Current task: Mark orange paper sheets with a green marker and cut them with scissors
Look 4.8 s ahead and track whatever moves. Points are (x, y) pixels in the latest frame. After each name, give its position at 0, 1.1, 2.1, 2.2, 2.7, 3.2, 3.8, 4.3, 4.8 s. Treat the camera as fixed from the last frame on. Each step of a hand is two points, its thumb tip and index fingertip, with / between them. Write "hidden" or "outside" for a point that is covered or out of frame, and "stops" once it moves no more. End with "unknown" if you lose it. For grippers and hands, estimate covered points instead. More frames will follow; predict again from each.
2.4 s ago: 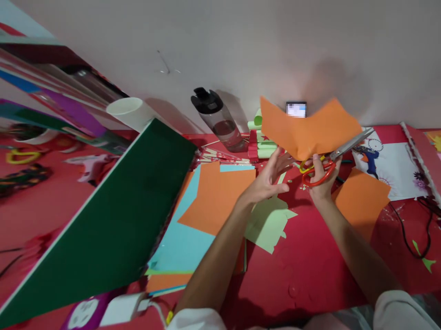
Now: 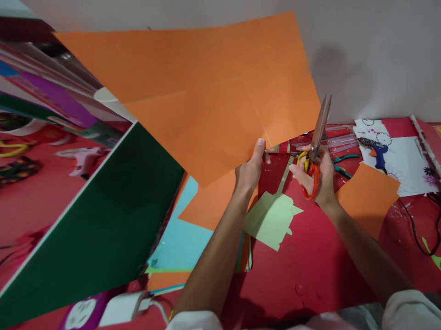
large orange paper sheet: (207, 92) (234, 85) (234, 111) (231, 102) (228, 100) (231, 102) (233, 104) stops
scissors with red and yellow handles: (315, 154) (291, 177) (298, 168) stops
left hand: (260, 136)/(265, 162) (247, 132)/(259, 156) (278, 145)/(285, 163) (277, 145)/(284, 162) (279, 144)/(285, 162) stops
right hand: (289, 165)/(301, 152) (280, 186)/(291, 189) (290, 168)/(288, 171) (290, 169)/(287, 171) (291, 170)/(287, 168) (292, 172)/(289, 170) (289, 171)/(288, 170) (288, 171)/(290, 172) (288, 171)/(291, 173)

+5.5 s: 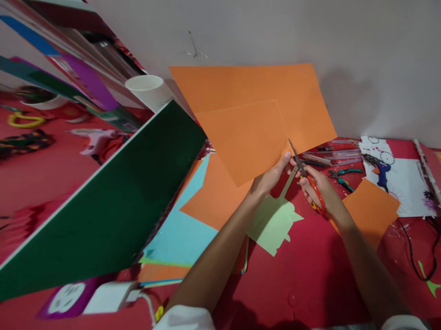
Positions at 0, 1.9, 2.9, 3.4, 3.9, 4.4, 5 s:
large orange paper sheet: (256, 114) hidden (265, 133) (267, 141) (281, 179) (280, 180) (279, 184)
scissors with red and yellow handles: (304, 175) (306, 175) (309, 174) (320, 174) (325, 194) (326, 196) (324, 198)
right hand: (295, 178)/(298, 180) (303, 175)/(295, 176) (301, 172)/(296, 177) (313, 171)/(311, 180) (322, 207)/(322, 204) (322, 204)/(321, 204) (321, 210)/(322, 207)

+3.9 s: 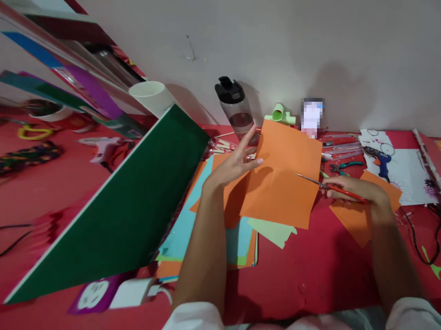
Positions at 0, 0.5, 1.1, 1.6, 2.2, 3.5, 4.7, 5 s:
large orange paper sheet: (284, 174) (283, 176) (283, 179) (286, 177) (287, 178) (289, 178) (293, 180) (292, 180)
left hand: (265, 159)/(256, 125) (277, 169)/(280, 154) (278, 171)/(282, 163) (280, 171)/(285, 164) (282, 172)/(287, 165) (282, 171)/(287, 163) (288, 171)/(293, 164) (288, 171)/(293, 164)

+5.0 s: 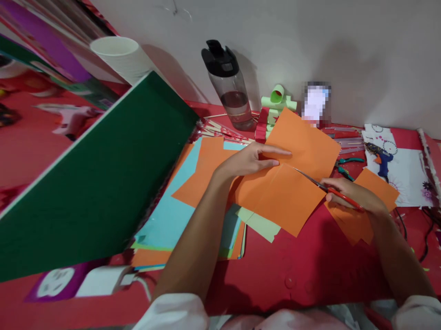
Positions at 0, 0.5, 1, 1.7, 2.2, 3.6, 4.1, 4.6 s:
large orange paper sheet: (288, 173) (287, 173) (291, 177) (290, 177) (291, 178) (294, 180) stops
left hand: (284, 163)/(290, 155) (284, 163)/(291, 156) (286, 166)/(295, 157) (285, 166)/(295, 157) (288, 168)/(297, 160) (291, 169)/(299, 158) (290, 168)/(297, 155) (294, 171)/(301, 157)

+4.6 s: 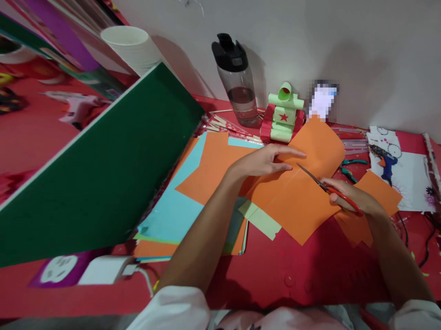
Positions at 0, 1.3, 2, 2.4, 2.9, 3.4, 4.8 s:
large orange paper sheet: (299, 182) (298, 184) (298, 183) (301, 185) (302, 187) (302, 187) (305, 194)
left hand: (299, 170)/(306, 157) (299, 170)/(307, 158) (299, 169)/(307, 157) (303, 172)/(309, 159) (303, 174)/(312, 162) (300, 166)/(304, 160) (303, 178)/(312, 168)

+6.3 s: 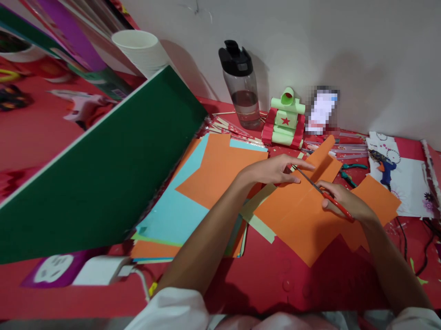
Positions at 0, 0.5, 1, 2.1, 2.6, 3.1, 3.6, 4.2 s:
large orange paper sheet: (305, 201) (306, 201) (306, 203) (304, 201) (292, 194) (297, 206) (290, 211) (304, 207)
scissors with red and yellow handles: (323, 192) (323, 191) (323, 192) (323, 192) (359, 181) (354, 166) (345, 175) (340, 170)
left hand: (305, 184)/(314, 173) (306, 185)/(312, 173) (307, 187)/(313, 174) (309, 188)/(315, 174) (296, 177)/(306, 163) (283, 207)/(287, 206) (288, 189)/(294, 187) (276, 193)/(290, 181)
right hand: (315, 204)/(318, 199) (316, 200)/(320, 199) (314, 202)/(318, 199) (313, 202)/(319, 200) (357, 190)/(342, 184) (348, 169)/(341, 165) (337, 182)/(333, 174) (330, 180)/(332, 168)

